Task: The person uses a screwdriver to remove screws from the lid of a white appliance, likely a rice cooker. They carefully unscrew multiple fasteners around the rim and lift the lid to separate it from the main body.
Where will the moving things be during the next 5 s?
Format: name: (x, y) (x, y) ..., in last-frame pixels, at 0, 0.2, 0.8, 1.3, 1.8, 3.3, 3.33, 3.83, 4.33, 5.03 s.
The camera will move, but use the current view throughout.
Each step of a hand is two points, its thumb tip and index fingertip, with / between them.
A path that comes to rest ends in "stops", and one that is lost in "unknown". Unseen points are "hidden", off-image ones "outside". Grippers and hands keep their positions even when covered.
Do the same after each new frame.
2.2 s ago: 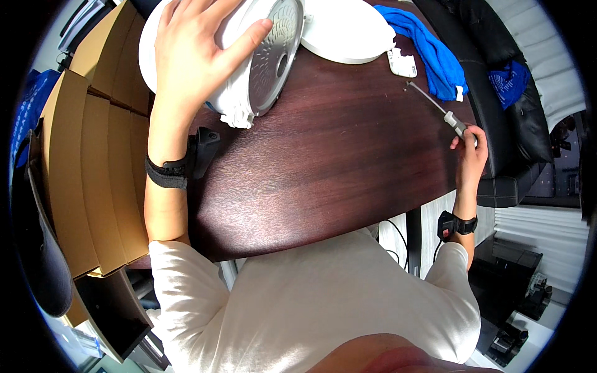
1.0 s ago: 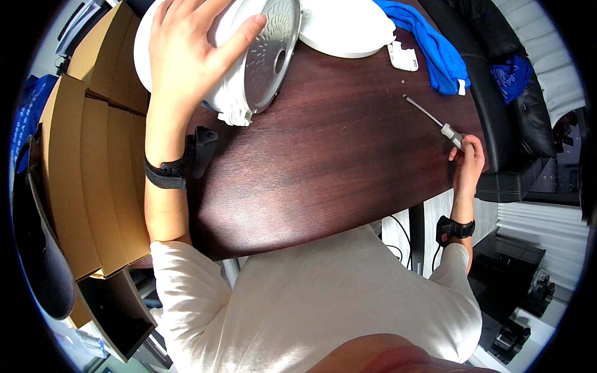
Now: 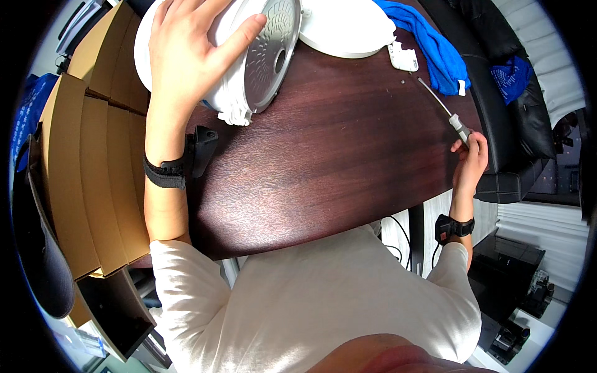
white rice cooker with metal inner lid: (225, 48) (224, 49) (220, 52) (227, 42) (235, 36) (258, 25) (258, 25) (266, 19) (257, 11) (257, 10)
gray and white screwdriver: (453, 118) (448, 122) (352, 111) (338, 109) (332, 117) (384, 82) (386, 82) (387, 94) (356, 81) (356, 87)
left hand: (264, 23)/outside (264, 22)/outside (272, 36)/outside (270, 3)/outside (255, 46)/outside (247, 22)/outside (249, 21)/outside (251, 31)/outside (283, 16)/outside (280, 27)/outside
right hand: (472, 135)/(469, 131) (468, 138)/(462, 130) (393, 107)/(376, 104) (379, 108)/(361, 103) (373, 110)/(354, 110) (412, 101)/(390, 94) (413, 101)/(390, 93) (388, 109)/(370, 101) (362, 95)/(343, 97) (361, 101)/(346, 102)

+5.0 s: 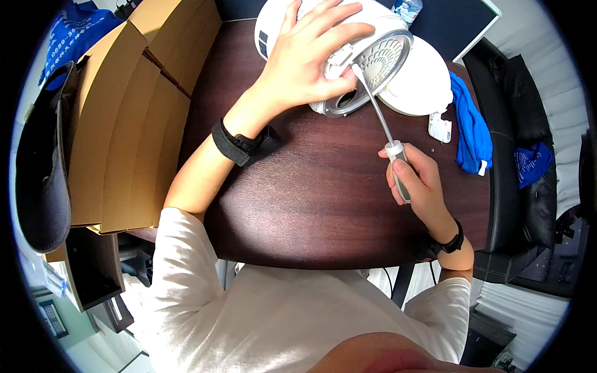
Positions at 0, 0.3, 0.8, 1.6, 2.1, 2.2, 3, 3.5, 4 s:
gray and white screwdriver: (394, 147) (395, 146) (395, 147) (396, 147) (415, 125) (414, 131) (422, 127) (419, 125) (412, 131)
right hand: (394, 161)/(380, 158) (396, 161)/(383, 156) (393, 164)/(391, 156) (392, 163)/(392, 154) (415, 140)/(423, 117) (421, 143)/(425, 123) (426, 149)/(436, 129) (432, 141)/(431, 134) (418, 149)/(416, 144)

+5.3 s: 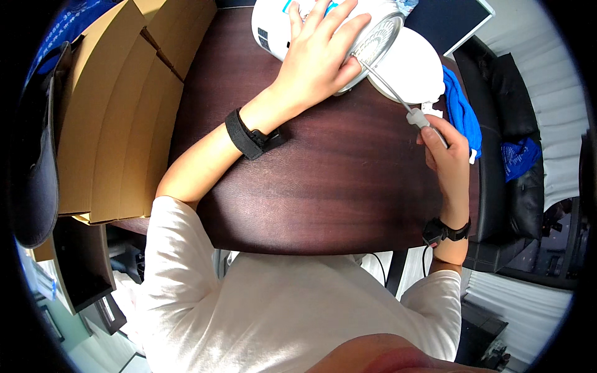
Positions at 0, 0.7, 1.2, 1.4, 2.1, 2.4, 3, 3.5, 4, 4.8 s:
gray and white screwdriver: (414, 116) (416, 114) (424, 109) (420, 111) (417, 114) (413, 117) (410, 120) (413, 126) (409, 124) (402, 128)
left hand: (352, 57)/(377, 21) (352, 58)/(377, 20) (350, 59)/(378, 22) (350, 58)/(378, 21) (352, 60)/(371, 16) (353, 60)/(366, 15) (352, 58)/(380, 21) (353, 61)/(369, 15) (353, 60)/(373, 18) (352, 58)/(377, 21)
right hand: (421, 132)/(422, 123) (424, 129)/(422, 118) (426, 124)/(435, 107) (422, 124)/(430, 110) (419, 128)/(426, 117) (429, 125)/(412, 135) (420, 129)/(412, 129) (430, 128)/(408, 143) (424, 130)/(407, 138) (420, 133)/(396, 148)

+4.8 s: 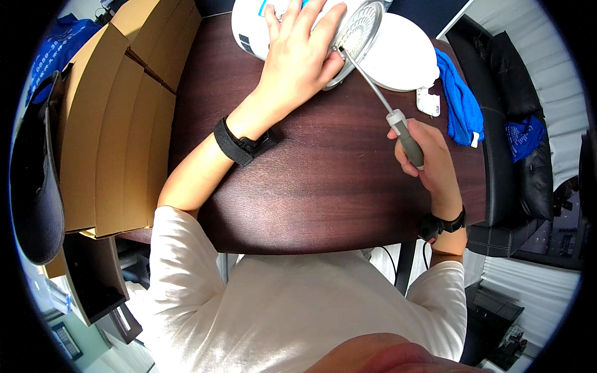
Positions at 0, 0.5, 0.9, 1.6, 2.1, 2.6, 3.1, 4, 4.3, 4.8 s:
white rice cooker with metal inner lid: (308, 33) (308, 33) (310, 32) (306, 26) (305, 26) (305, 27) (308, 32) (330, 30) (327, 28) (328, 42)
gray and white screwdriver: (395, 117) (391, 119) (420, 106) (353, 51) (342, 59) (342, 57) (438, 94) (444, 123) (446, 125) (444, 119)
left hand: (334, 50)/(353, 9) (334, 52)/(352, 7) (335, 50)/(353, 8) (339, 57)/(355, 11) (338, 58)/(354, 11) (338, 57)/(355, 11) (344, 52)/(359, 9) (333, 47)/(357, 9) (328, 48)/(357, 13) (304, 26)/outside
right hand: (413, 120)/(390, 138) (412, 119)/(390, 145) (413, 113)/(400, 129) (339, 56)/(349, 52) (337, 65)/(346, 48) (337, 63)/(346, 51) (426, 100)/(428, 100) (434, 125)/(435, 133) (437, 127)/(438, 136) (435, 120)/(436, 130)

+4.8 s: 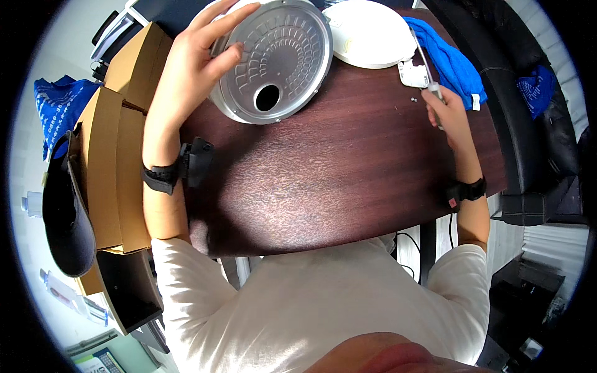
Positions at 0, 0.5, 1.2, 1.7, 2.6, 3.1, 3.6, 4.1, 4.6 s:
white rice cooker with metal inner lid: (268, 51) (279, 58) (245, 69) (245, 57) (255, 48) (251, 52) stops
gray and white screwdriver: (433, 87) (386, 24) (325, 46) (365, 55) (363, 90) (365, 91) (375, 88) (358, 92) (368, 88)
left hand: (242, 45)/(263, 6) (289, 60)/(302, 4) (263, 56)/(237, 13) (262, 65)/(255, 14) (279, 46)/outside (281, 42)/outside (284, 39)/outside (284, 39)/outside (284, 37)/outside
right hand: (423, 91)/(427, 101) (364, 27)/(361, 31) (319, 42)/(314, 56) (356, 65)/(348, 46) (372, 98)/(360, 90) (376, 97)/(362, 94) (381, 92)/(370, 99) (365, 95)/(350, 96) (374, 91)/(360, 97)

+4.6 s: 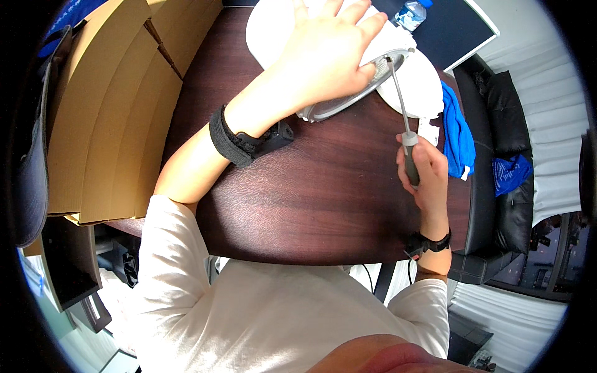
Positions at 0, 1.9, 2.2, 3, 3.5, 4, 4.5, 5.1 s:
gray and white screwdriver: (409, 137) (438, 122) (425, 126) (435, 121) (414, 140) (443, 125) (417, 142) (412, 145)
left hand: (372, 56)/(376, 9) (364, 56)/(373, 9) (368, 58)/(388, 16) (366, 58)/(375, 9) (366, 58)/(375, 10) unknown
right hand: (417, 144)/(396, 140) (432, 135)/(446, 122) (424, 136)/(427, 128) (433, 133)/(441, 121) (428, 142)/(401, 148) (439, 139)/(454, 123) (432, 144)/(405, 155) (430, 145)/(399, 160)

